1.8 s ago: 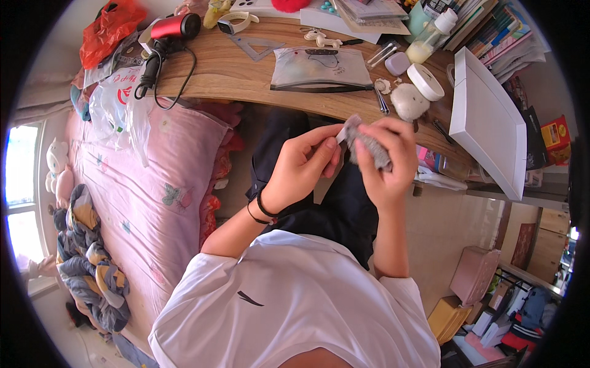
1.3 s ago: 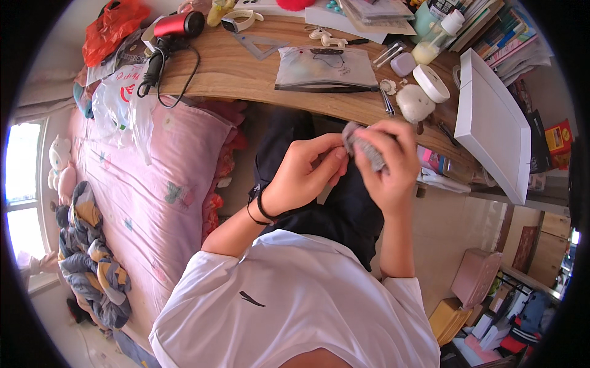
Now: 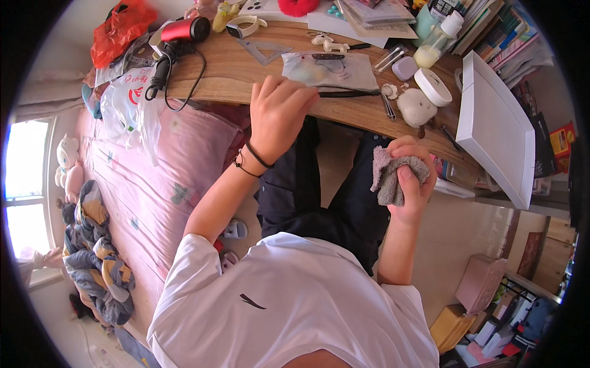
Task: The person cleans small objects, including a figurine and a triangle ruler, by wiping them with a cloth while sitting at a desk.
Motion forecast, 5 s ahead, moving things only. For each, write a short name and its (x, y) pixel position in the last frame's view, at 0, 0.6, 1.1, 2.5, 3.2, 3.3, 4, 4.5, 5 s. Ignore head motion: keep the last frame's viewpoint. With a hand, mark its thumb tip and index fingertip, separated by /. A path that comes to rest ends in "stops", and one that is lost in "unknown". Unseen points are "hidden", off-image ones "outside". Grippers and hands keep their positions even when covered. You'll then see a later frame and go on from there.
gray cleaning cloth: (395, 175) (398, 176) (408, 180) (375, 153) (390, 149) (408, 153) (408, 163) (378, 175) (384, 162)
small black hair clip: (360, 46) (360, 46) (361, 46) hidden (367, 145) (368, 143) (365, 147) (362, 143) (359, 156)
left hand: (313, 97)/(314, 92) (343, 52)/(343, 48) (355, 46)/(350, 40) (358, 140)/(360, 139) (359, 148)/(361, 148) (355, 147)/(357, 147) (349, 146)/(351, 144) (361, 152)/(362, 145) (358, 163)/(360, 157)
right hand: (397, 169)/(394, 152) (402, 171)/(400, 153) (411, 175)/(409, 159) (366, 149)/(371, 129) (384, 149)/(389, 131) (394, 143)/(404, 124) (407, 142)/(413, 128) (368, 156)/(369, 154) (372, 151)/(381, 139)

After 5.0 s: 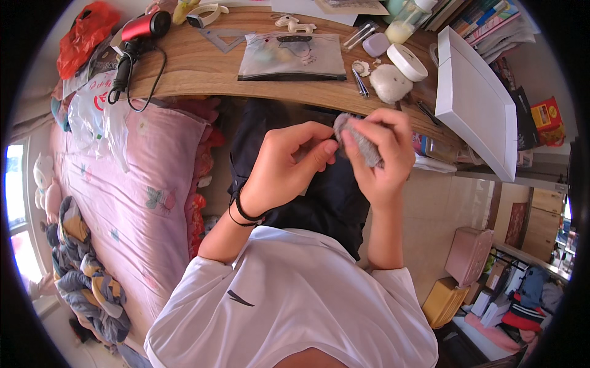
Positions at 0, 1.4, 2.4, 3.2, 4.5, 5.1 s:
gray cleaning cloth: (360, 142) (352, 150) (359, 156) (353, 140) (337, 64) (379, 76)
left hand: (332, 145)/(334, 139) (328, 141)/(329, 133) (328, 139)/(334, 123) (318, 133)/(325, 121) (275, 75)/(283, 64) (274, 70)/(275, 57)
right hand: (347, 131)/(355, 117) (343, 143)/(347, 128) (345, 145)/(355, 130) (343, 133)/(345, 117) (319, 61)/(324, 56) (360, 60)/(360, 52)

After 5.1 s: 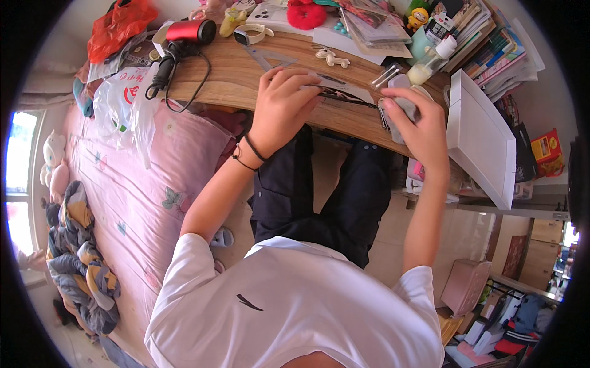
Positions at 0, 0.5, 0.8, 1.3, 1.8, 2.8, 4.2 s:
gray cleaning cloth: (402, 114) (380, 125) (364, 128) (357, 130) (387, 144) (376, 125) (388, 155)
translucent pouch with black zipper: (334, 90) (332, 98) (325, 96) (307, 87) (340, 98) (322, 95) (226, 69)
left hand: (314, 98)/(318, 87) (307, 84)/(310, 75) (331, 93)/(335, 74) (345, 104)/(350, 96) (294, 75)/(297, 66) (276, 79)/(284, 70) (229, 86)/(250, 60)
right hand: (388, 99)/(388, 93) (368, 104)/(374, 102) (356, 108)/(362, 103) (351, 110)/(357, 104) (384, 123)/(389, 119) (372, 102)/(375, 97) (370, 139)/(379, 143)

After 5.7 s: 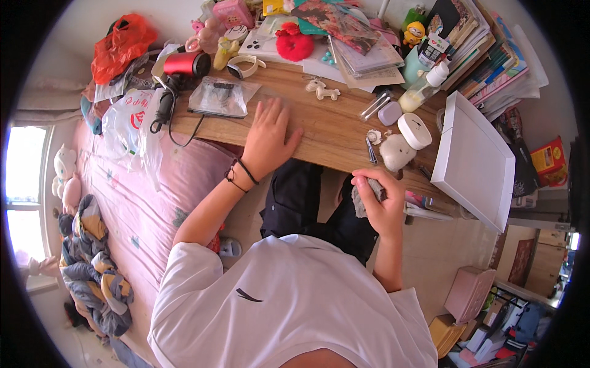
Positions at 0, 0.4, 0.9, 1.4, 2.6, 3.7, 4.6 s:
gray cleaning cloth: (366, 195) (365, 195) (350, 185) (341, 163) (315, 155) (338, 154) (360, 138)
clear triangle ruler: (275, 101) (298, 135) (295, 139) (305, 148) (319, 137) (312, 143) (318, 147)
left hand: (299, 128)/(287, 100) (290, 165)/(295, 148) (275, 149)/(270, 165) (282, 163)/(286, 173) (297, 166)/(302, 174) (306, 171)/(314, 177) (299, 180)/(302, 188)
right hand: (359, 177)/(357, 172) (358, 176)/(355, 171) (336, 174)/(339, 162) (329, 165)/(345, 140) (309, 162)/(305, 144) (325, 159)/(331, 137) (353, 152)/(350, 129)

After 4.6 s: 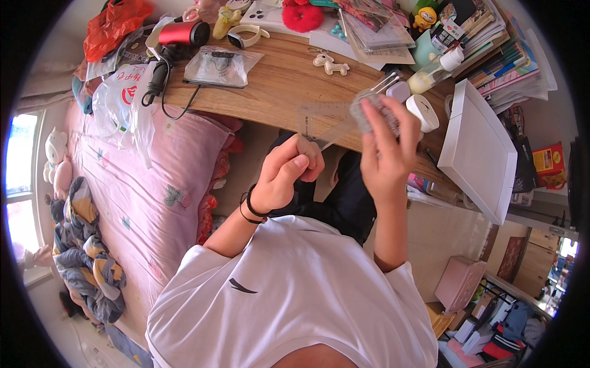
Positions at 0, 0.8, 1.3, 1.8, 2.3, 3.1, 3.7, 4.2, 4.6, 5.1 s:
gray cleaning cloth: (372, 113) (380, 131) (348, 143) (368, 145) (379, 124) (401, 118) (379, 136) (364, 126) (370, 122) (376, 129)
clear triangle ruler: (327, 120) (336, 120) (343, 108) (343, 121) (335, 125) (340, 125) (352, 115) (347, 120) (349, 123) (348, 125)
left hand: (304, 155)/(307, 164) (315, 152)/(315, 164) (316, 139)/(317, 158) (319, 145)/(317, 167) (316, 143)/(316, 164) (319, 150)/(314, 165) (332, 138)/(326, 145) (343, 146)/(333, 153) (343, 148)/(334, 149) (339, 146)/(331, 152)
right hand: (363, 128)/(363, 103) (370, 135)/(373, 112) (344, 151)/(344, 130) (361, 147)/(362, 125) (372, 135)/(372, 112) (392, 119)/(396, 97) (371, 132)/(376, 111) (364, 126)/(368, 106) (364, 127)/(365, 108) (370, 133)/(375, 114)

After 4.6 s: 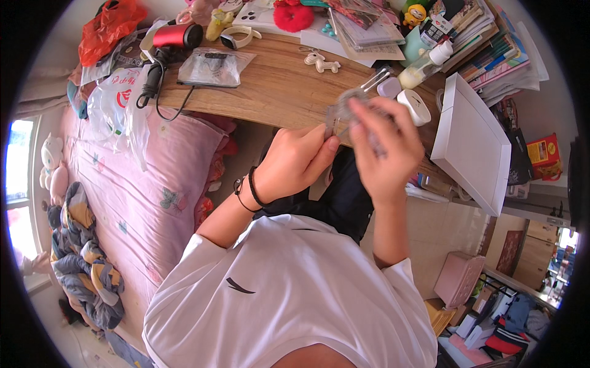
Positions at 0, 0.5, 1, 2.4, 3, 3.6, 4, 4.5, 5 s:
gray cleaning cloth: (360, 115) (366, 122) (344, 129) (372, 152) (348, 130) (380, 113) (375, 119) (357, 131) (384, 145)
clear triangle ruler: (339, 118) (338, 119) (342, 107) (362, 106) (364, 96) (356, 116) (353, 127) (356, 119) (352, 127)
left hand: (335, 142)/(326, 144) (330, 140)/(323, 147) (322, 134)/(318, 151) (323, 125)/(335, 136) (331, 144)/(327, 156) (330, 147)/(325, 161) (335, 155)/(330, 168) (334, 160)/(330, 170) (322, 158)/(318, 174)
right hand: (354, 120)/(354, 101) (361, 126)/(364, 107) (353, 135)/(353, 115) (372, 139)/(363, 127) (346, 138)/(344, 123) (372, 108)/(376, 92) (367, 113)/(369, 98) (359, 125)/(360, 111) (378, 135)/(382, 123)

